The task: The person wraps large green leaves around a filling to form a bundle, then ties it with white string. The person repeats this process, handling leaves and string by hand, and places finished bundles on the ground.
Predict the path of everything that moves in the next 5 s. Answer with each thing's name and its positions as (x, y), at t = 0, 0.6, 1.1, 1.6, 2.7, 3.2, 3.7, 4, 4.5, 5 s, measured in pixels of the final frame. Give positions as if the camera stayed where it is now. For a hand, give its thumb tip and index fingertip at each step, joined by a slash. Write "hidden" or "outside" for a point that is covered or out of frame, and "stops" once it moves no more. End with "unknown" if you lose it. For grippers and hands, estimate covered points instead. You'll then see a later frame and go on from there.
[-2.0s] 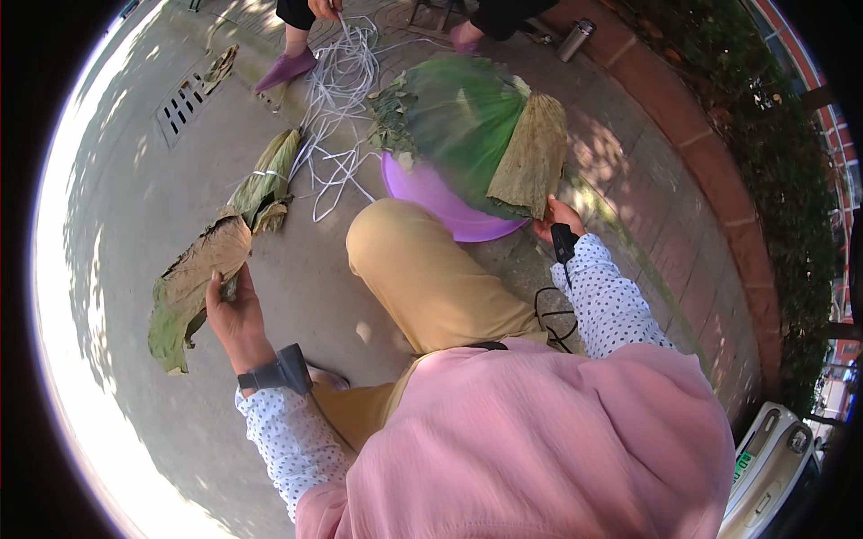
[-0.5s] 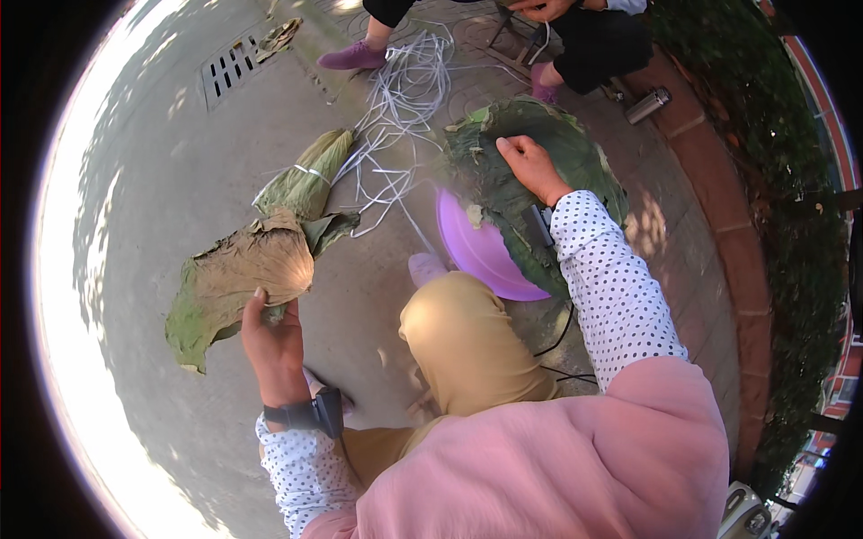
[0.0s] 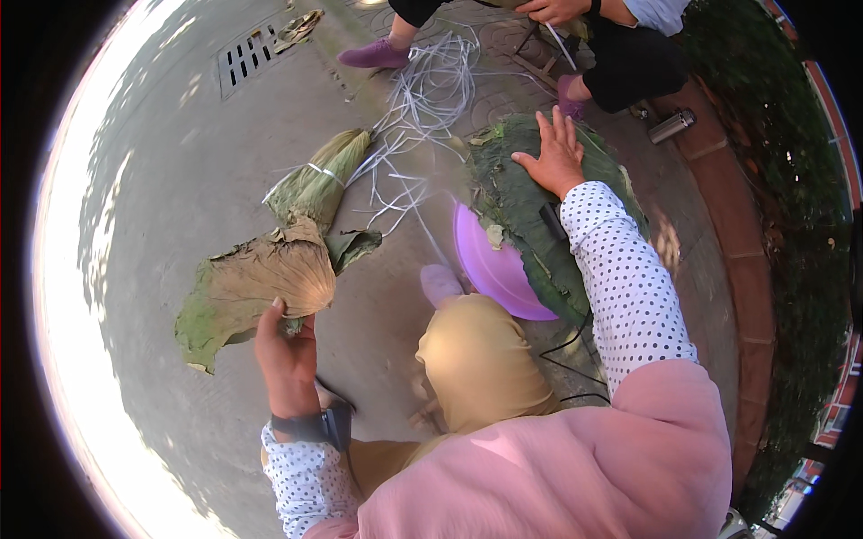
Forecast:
green lotus leaf bunch: (205, 321) (204, 328) (202, 328) (204, 349) (207, 342) (203, 356) stops
brown dried lotus leaf: (276, 274) (275, 273) (275, 277) (233, 297) (261, 277) (261, 274) (267, 274) stops
tan folded lotus leaf: hidden hidden hidden hidden hidden (599, 238) (599, 238) (599, 238) (606, 239) (611, 203)
left hand: (276, 302)/(273, 284) (283, 302)/(278, 283) (282, 296)/(278, 278) (289, 314)/(293, 287) (272, 290)/(272, 265) (287, 296)/(276, 267) (277, 297)/(272, 272) stops
right hand: (519, 150)/(539, 120) (524, 146)/(540, 121) (466, 178)/(465, 154) (339, 399)/(323, 381) (340, 334)/(349, 309) (338, 270)/(341, 273) (625, 255)/(623, 253) (609, 280)/(592, 289) (629, 276)/(624, 277) (596, 205)/(604, 208)

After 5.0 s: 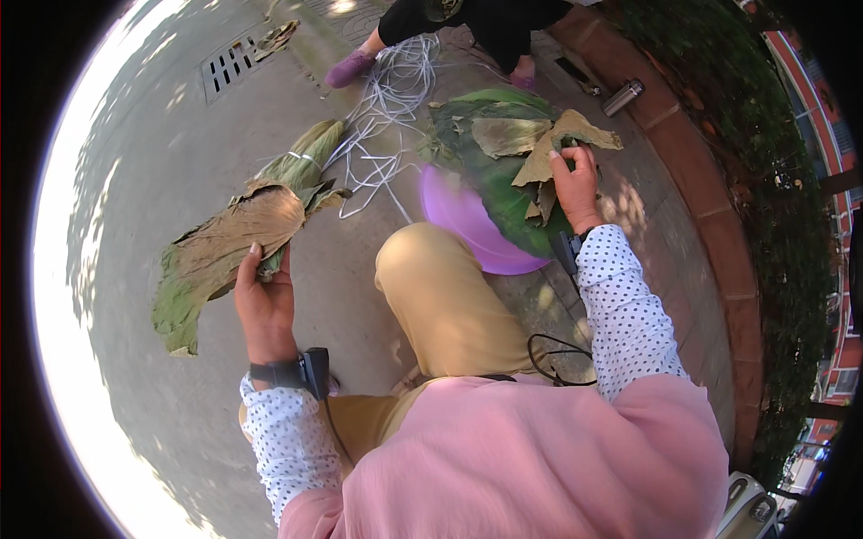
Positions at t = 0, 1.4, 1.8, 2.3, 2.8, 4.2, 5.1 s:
tan folded lotus leaf: (564, 146) (504, 186) (524, 153) (534, 171) (557, 182) (547, 175) (562, 171)
left hand: (254, 248)/(249, 230) (271, 253)/(263, 237) (269, 250)/(264, 235) stops
right hand: (553, 156)/(561, 159) (491, 130)/(496, 114) (527, 167)/(519, 142) (528, 176)/(526, 169) (582, 213)/(563, 207) (560, 125)/(562, 115) (576, 139)/(609, 117)

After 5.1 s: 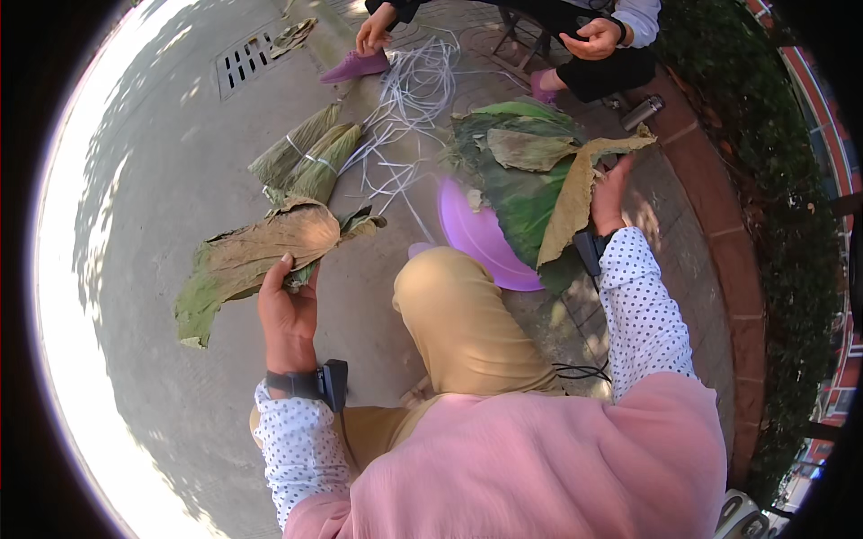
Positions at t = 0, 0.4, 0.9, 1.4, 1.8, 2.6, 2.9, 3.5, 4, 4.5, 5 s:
tan folded lotus leaf: (577, 191) (564, 224) hidden hidden hidden hidden hidden hidden hidden hidden hidden
right hand: (592, 160)/(625, 139) (561, 156)/(555, 126) (541, 191)/(528, 178) (539, 194)/(528, 179) (539, 192)/(529, 175) (538, 186)/(531, 159) (536, 189)/(529, 159) (532, 184)/(526, 155) (531, 186)/(523, 163) (532, 173)/(523, 151) (528, 142)/(524, 114)

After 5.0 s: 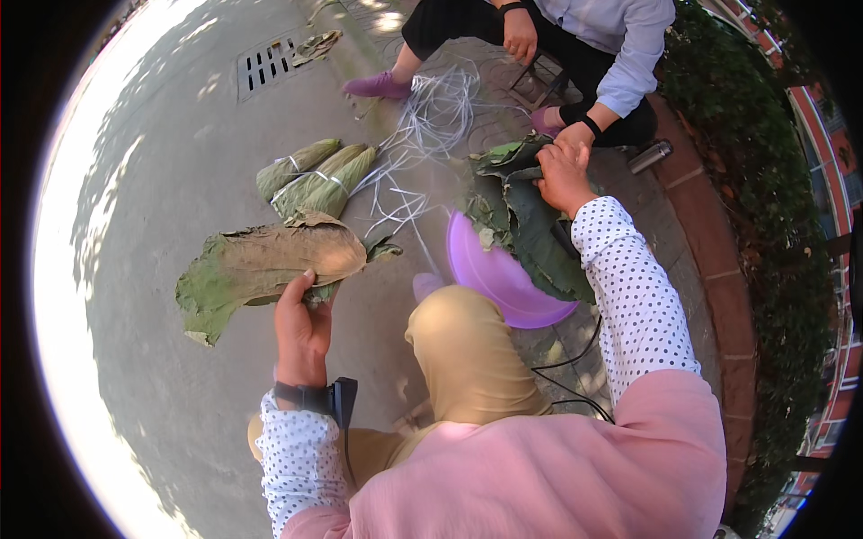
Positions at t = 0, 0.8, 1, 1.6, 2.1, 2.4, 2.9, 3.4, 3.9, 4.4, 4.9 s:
green lotus leaf bunch: (208, 294) (213, 296) (222, 281) (281, 278) (302, 277) (297, 274) (281, 270) (293, 292) (275, 281) (257, 293) (244, 309)
brown dried lotus leaf: (297, 256) (286, 241) (295, 221) (377, 199) (379, 185) (372, 192) (371, 169) (381, 205) (389, 207) (357, 193) (336, 199)
left hand: (307, 271)/(303, 256) (313, 266)/(312, 249) (307, 264)/(306, 248) (312, 262)/(318, 253) (321, 260)/(337, 252) (320, 261)/(342, 253) (315, 261)/(314, 251) (319, 255)/(338, 249) (319, 260)/(320, 253) (292, 261)/(297, 247) (267, 263)/(272, 243)
right hand: (541, 181)/(539, 154) (360, 239)/(366, 228) (365, 222)/(373, 224) (383, 220)/(382, 215) (390, 202)/(378, 198) (390, 207)/(373, 198) (390, 227)/(377, 225) (387, 224)/(370, 208) (385, 237)/(372, 225) (425, 201)/(412, 189) (445, 182)/(428, 188)

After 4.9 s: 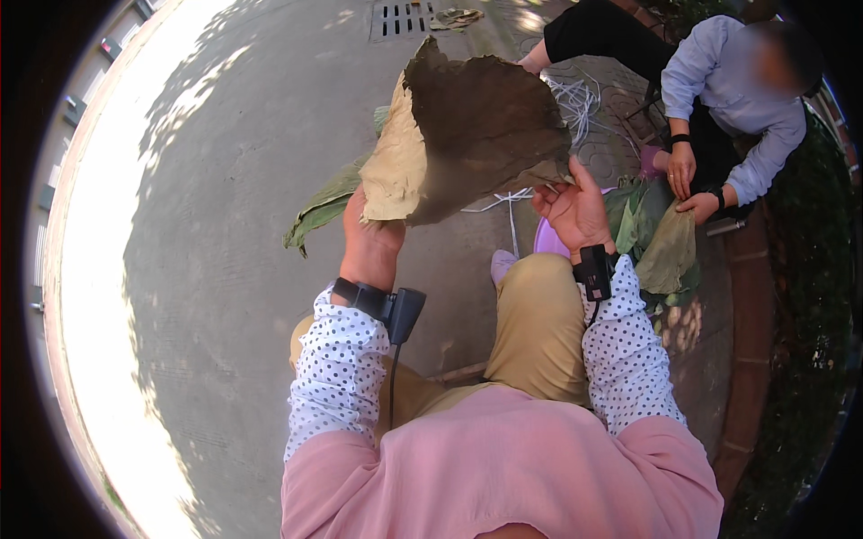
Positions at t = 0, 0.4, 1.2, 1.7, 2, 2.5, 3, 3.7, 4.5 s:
green lotus leaf bunch: (326, 205) (314, 211) (315, 190) (370, 172) (365, 171) (363, 174) (379, 165) (370, 167) (352, 177)
brown dried lotus leaf: (465, 135) (453, 135) (448, 180) (492, 203) (519, 206) (617, 232) (569, 217) (475, 231) (507, 184)
olive and tan lotus leaf: hidden hidden hidden hidden (419, 219) (437, 216) (454, 208) (414, 285) (446, 333)
left hand: (371, 170)/(383, 154) (357, 164)/(372, 148) (402, 174)/(403, 171) (413, 182)/(418, 175) (395, 181)/(397, 170) (399, 183)/(401, 175) (404, 184)/(403, 159) (390, 184)/(397, 177) (377, 178)/(383, 175)
right hand: (570, 159)/(552, 161) (546, 186)/(538, 164) (445, 197)/(403, 177) (472, 194)/(462, 174) (546, 167)/(555, 158) (653, 206)/(651, 197) (554, 184)/(545, 162) (478, 192)/(482, 180) (530, 142)/(534, 130)

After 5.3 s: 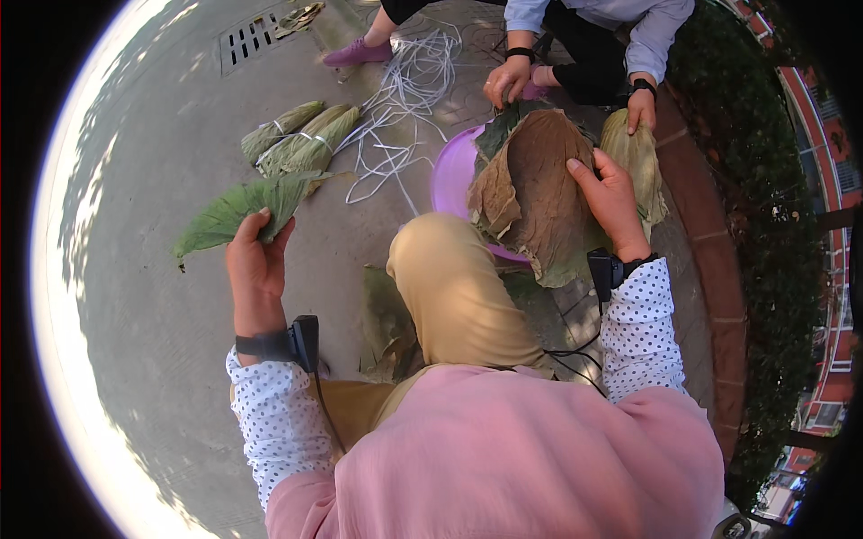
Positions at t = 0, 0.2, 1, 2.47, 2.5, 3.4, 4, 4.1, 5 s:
green lotus leaf bunch: (245, 213) (250, 209) (320, 112) (181, 271) (187, 263) (210, 207) (222, 175) (235, 153) (283, 141)
brown dried lotus leaf: (539, 193) (556, 223) (344, 202) (216, 253) (222, 246) (284, 202) (296, 184) (310, 167) (349, 161)
dark green folded lotus leaf: (531, 299) (531, 299) hidden (502, 292) (508, 291) (604, 288) (569, 166) (558, 162) (546, 155)
left hand: (261, 211)/(263, 204) (269, 207)/(272, 198) (301, 218)/(304, 198) (178, 297)/(183, 282) (180, 291)/(186, 276) (248, 251)/(248, 238) (248, 221)/(251, 208) (257, 207)/(264, 196) (300, 190)/(304, 183)
right hand: (571, 162)/(568, 156) (578, 190)/(574, 185) (300, 185)/(293, 179) (552, 281)/(553, 271) (560, 279)/(561, 270) (619, 232)/(614, 228) (539, 139)/(533, 140) (526, 127)/(520, 124) (514, 149)/(523, 129)

